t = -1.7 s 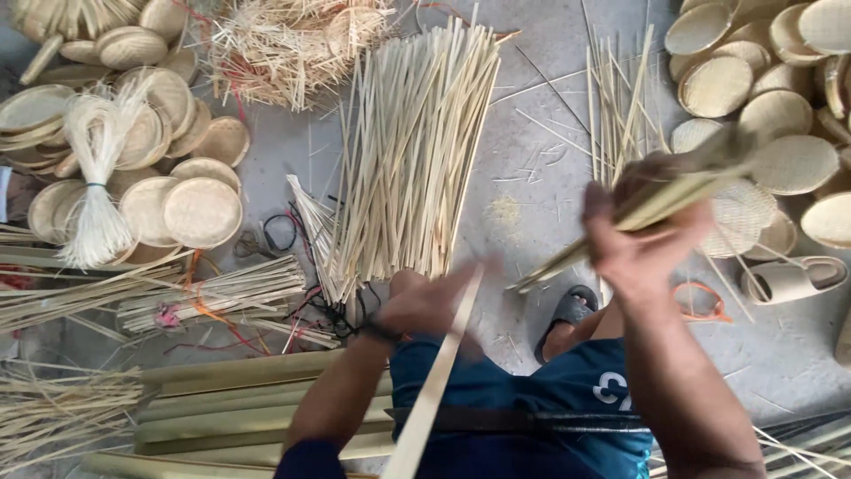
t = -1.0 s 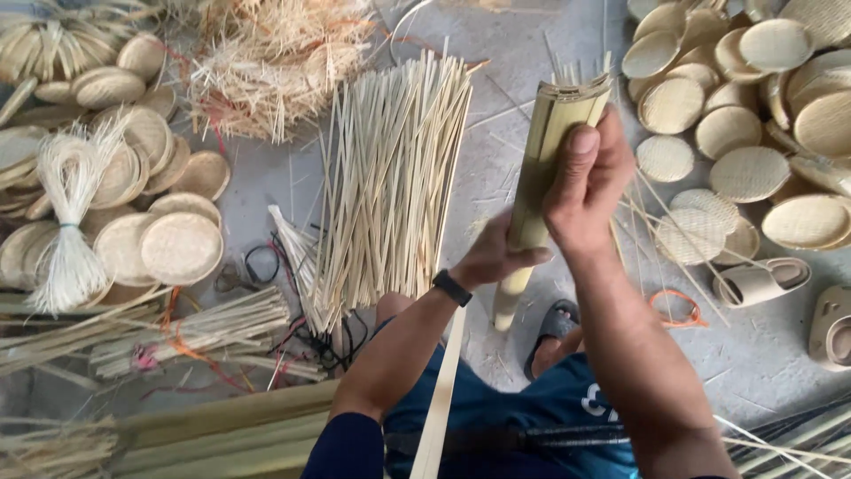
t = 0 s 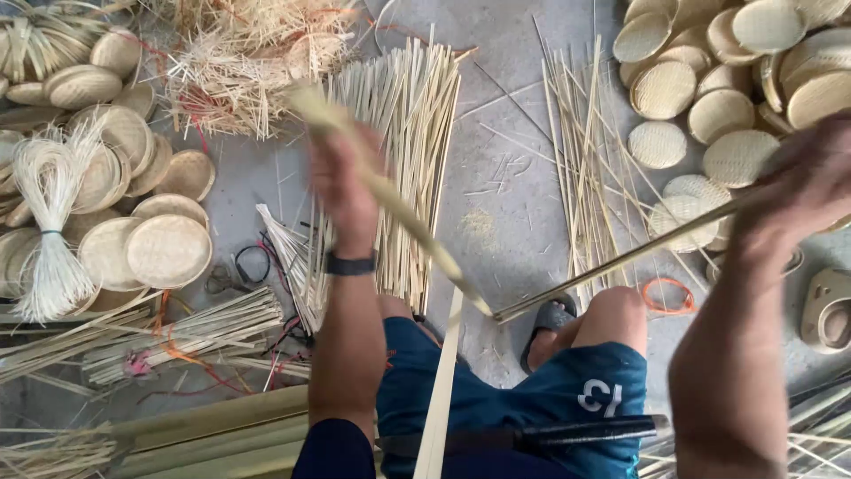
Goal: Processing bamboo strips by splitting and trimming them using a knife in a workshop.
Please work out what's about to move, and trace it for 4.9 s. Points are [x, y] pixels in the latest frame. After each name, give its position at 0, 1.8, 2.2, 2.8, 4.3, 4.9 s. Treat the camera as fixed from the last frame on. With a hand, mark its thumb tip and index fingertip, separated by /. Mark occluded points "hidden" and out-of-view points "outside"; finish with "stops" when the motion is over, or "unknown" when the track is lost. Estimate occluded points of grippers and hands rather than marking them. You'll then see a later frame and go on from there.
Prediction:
bundle of split bamboo strips: [419, 233] [503, 249] [487, 303] [647, 238] [390, 141] hidden
narrow pale bamboo strip: [440, 392] [440, 392] [440, 392] [440, 392] [440, 392] [409, 280]
left hand: [345, 148]/[364, 132] [438, 155]/[434, 147] [241, 194]/[270, 185] [442, 206]/[461, 185] [389, 251]/[357, 250] [427, 300]/[439, 287]
right hand: [829, 141]/[795, 147] [676, 149]/[655, 132] unknown

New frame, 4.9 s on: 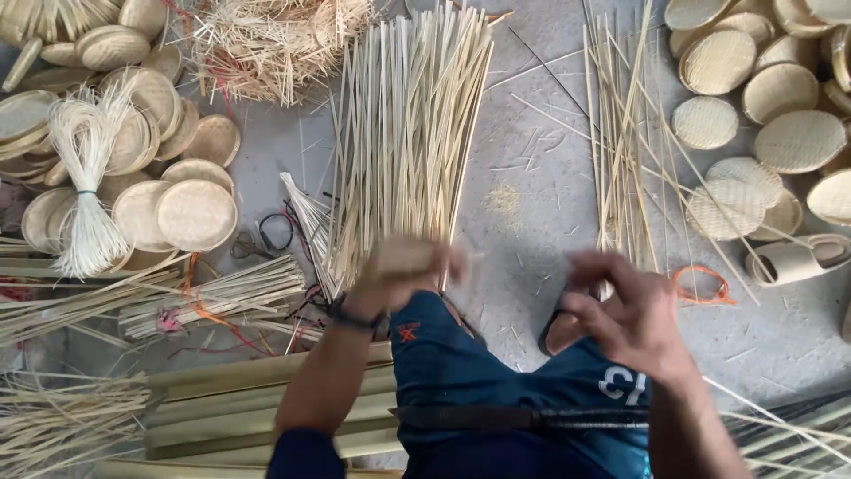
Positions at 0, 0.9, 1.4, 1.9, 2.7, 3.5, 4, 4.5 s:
narrow pale bamboo strip: [423, 259] [356, 165] [636, 218] [436, 210] hidden hidden hidden hidden
long knife with black handle: [532, 418] [532, 418] [532, 418] [532, 418] [539, 462] [663, 445] [618, 378] [522, 433]
wide green bamboo slat: hidden hidden hidden hidden [257, 407] [258, 396] [163, 336] hidden
left hand: [439, 277]/[452, 265] [336, 137]/[319, 135] [517, 268]/[521, 245] [383, 279]/[383, 277] [411, 425]/[405, 392] [407, 438]/[408, 391] [209, 332]/[181, 315] unknown
right hand: [571, 296]/[578, 266] [776, 121]/[775, 119] [586, 255]/[583, 228] [740, 198]/[724, 179] outside/[571, 467] outside [633, 407]/[650, 418] [488, 434]/[496, 422]

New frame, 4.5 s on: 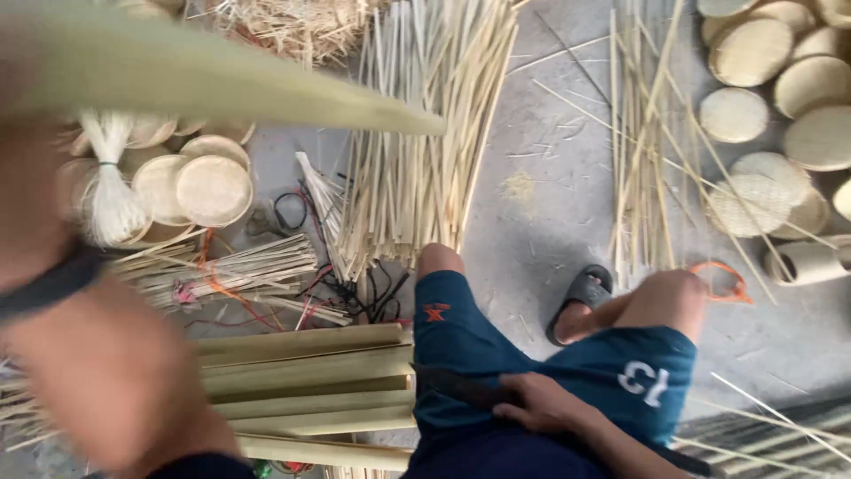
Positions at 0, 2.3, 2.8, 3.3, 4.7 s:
long knife with black handle: [532, 406] [556, 440] [556, 440] [556, 440] [548, 393]
wide green bamboo slat: hidden [506, 121] [598, 130] [551, 163] [428, 114]
wide curved pale bamboo slat: hidden hidden [653, 177] [651, 187] [449, 376]

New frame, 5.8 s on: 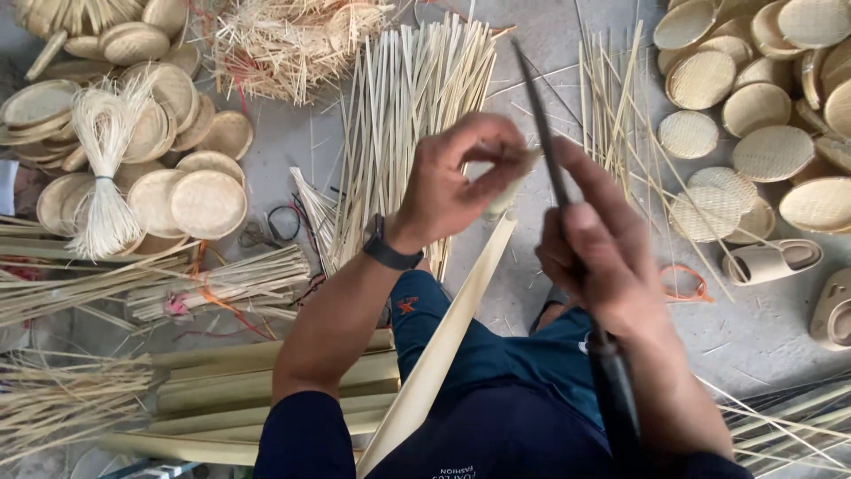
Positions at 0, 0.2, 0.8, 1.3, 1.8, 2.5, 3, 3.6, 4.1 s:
long knife with black handle: [578, 253] [559, 262] [541, 268] [538, 269] [534, 272] [520, 273] [538, 268] outside [587, 284]
wide green bamboo slat: [508, 180] [504, 181] [502, 192] [492, 186] [488, 189] [497, 189] [502, 166] [567, 104] [548, 111]
left hand: [527, 163]/[522, 146] [515, 184]/[521, 164] [499, 191]/[502, 173] [483, 176]/[487, 163] [475, 175]/[478, 162] [481, 191]/[476, 175] [493, 197]/[493, 189] [469, 211]/[471, 204] [470, 211]/[463, 215]
right hand: [579, 213]/[560, 152] [533, 223]/[543, 158] [509, 254]/[522, 165] [516, 240]/[527, 157] [509, 245]/[515, 169] [501, 255]/[516, 156] [512, 238]/[524, 171] [756, 81]/[732, 58] [521, 205]/[515, 163]

